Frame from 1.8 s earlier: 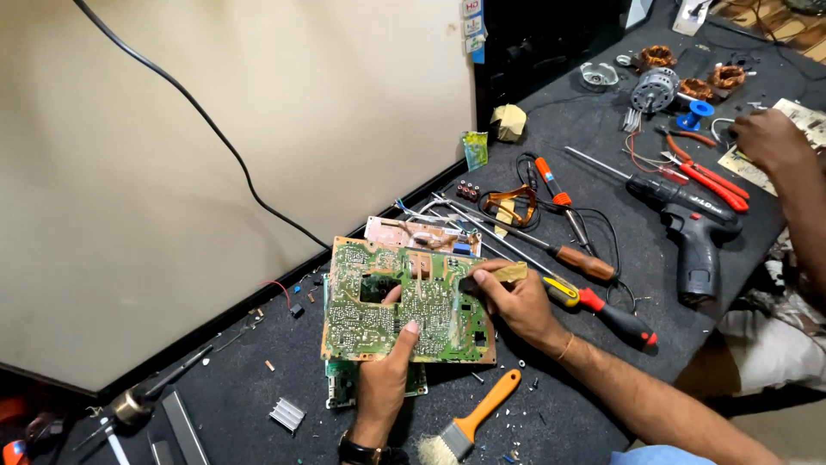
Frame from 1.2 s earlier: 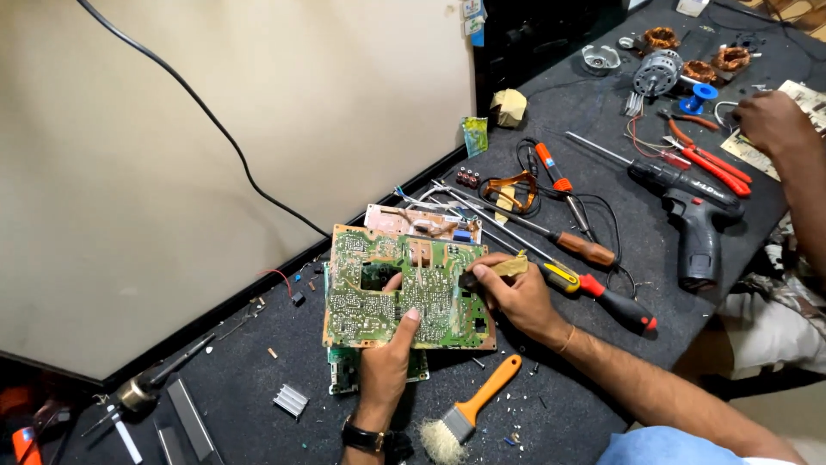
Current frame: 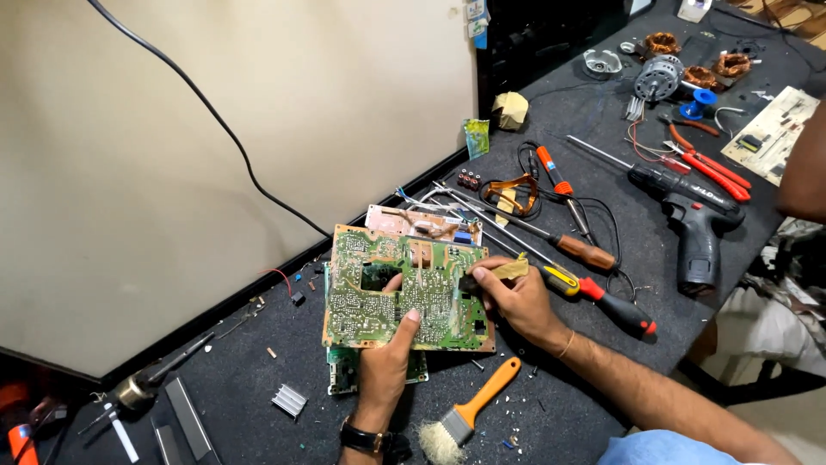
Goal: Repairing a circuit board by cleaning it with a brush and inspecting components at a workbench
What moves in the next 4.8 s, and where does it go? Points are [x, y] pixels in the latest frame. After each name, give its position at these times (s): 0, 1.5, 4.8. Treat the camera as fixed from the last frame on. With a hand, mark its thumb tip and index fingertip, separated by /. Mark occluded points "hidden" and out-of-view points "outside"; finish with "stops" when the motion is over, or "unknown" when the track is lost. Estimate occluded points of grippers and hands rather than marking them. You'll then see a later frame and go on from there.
large green circuit board: [409, 292] [449, 330] hidden
left hand: [415, 313]/[400, 278] [409, 359]/[429, 321] unknown
right hand: [477, 269]/[470, 274] [490, 267]/[488, 272] [483, 267]/[484, 265]

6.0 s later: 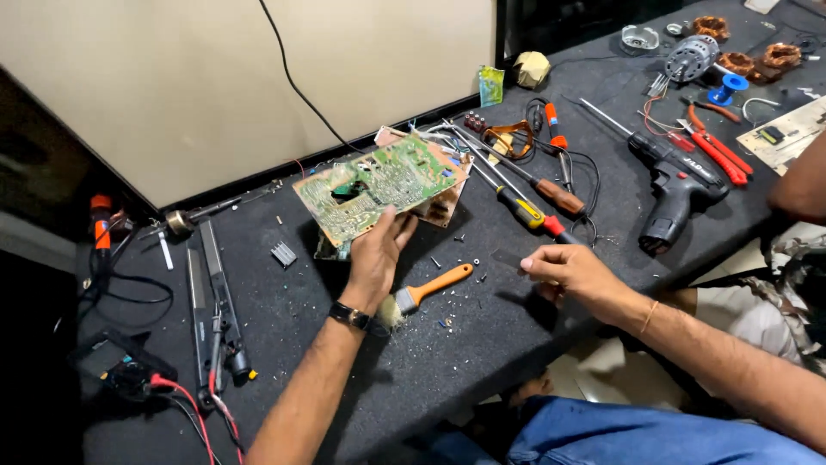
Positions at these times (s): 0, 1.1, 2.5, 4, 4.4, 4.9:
large green circuit board: [378, 191] [381, 218] [404, 214] [399, 215] [399, 220] [406, 220]
scraper blade with tape-wrapped handle: [527, 265] [527, 263] [470, 236] [438, 186] [441, 198] [450, 213]
left hand: [389, 208]/[391, 198] [441, 232]/[432, 185] [367, 199]/[344, 176] [366, 194]/[365, 177] [369, 197]/[367, 181] [389, 197]/[370, 187]
right hand: [525, 266]/[527, 274] [529, 266]/[527, 267] [466, 240]/[468, 242] [437, 188]/[440, 194] [440, 200]/[444, 205] [445, 213]/[456, 223]

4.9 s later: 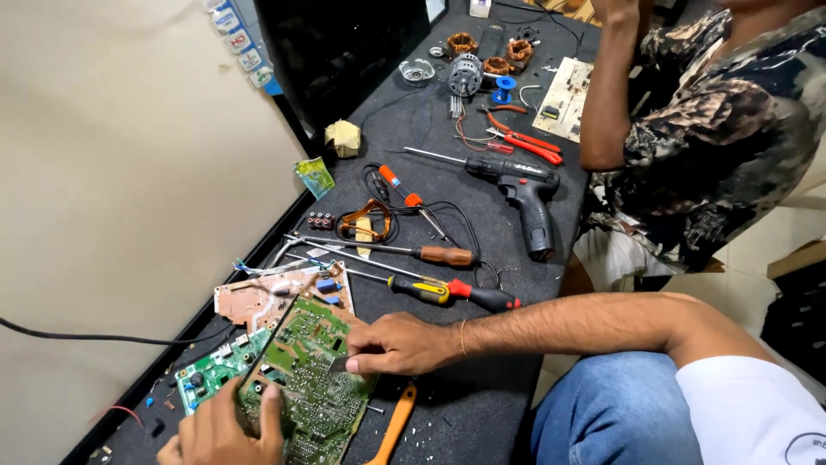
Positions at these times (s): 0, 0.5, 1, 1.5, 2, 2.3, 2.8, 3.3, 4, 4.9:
large green circuit board: [307, 390] [318, 399] [307, 402] [307, 401] [306, 402] [307, 404] [309, 404] [311, 410] [311, 399] [310, 397]
scraper blade with tape-wrapped handle: [355, 360] [351, 284] [340, 337] [337, 350] stops
left hand: [272, 383]/[239, 383] [275, 387]/[241, 403] [263, 381]/[242, 397] [264, 382]/[245, 396] [269, 385]/[245, 399] [268, 385]/[245, 401] [270, 387]/[245, 395] [272, 392]/[244, 399] [272, 387]/[242, 394] [269, 386]/[240, 391]
right hand: [350, 368]/[367, 365] [342, 284]/[347, 303] [337, 341]/[345, 333] [337, 356]/[352, 353] [340, 351]/[347, 350] [335, 350]/[351, 349] [346, 352]/[348, 353] [341, 349]/[349, 348] [342, 343]/[350, 346] [336, 352]/[351, 353]

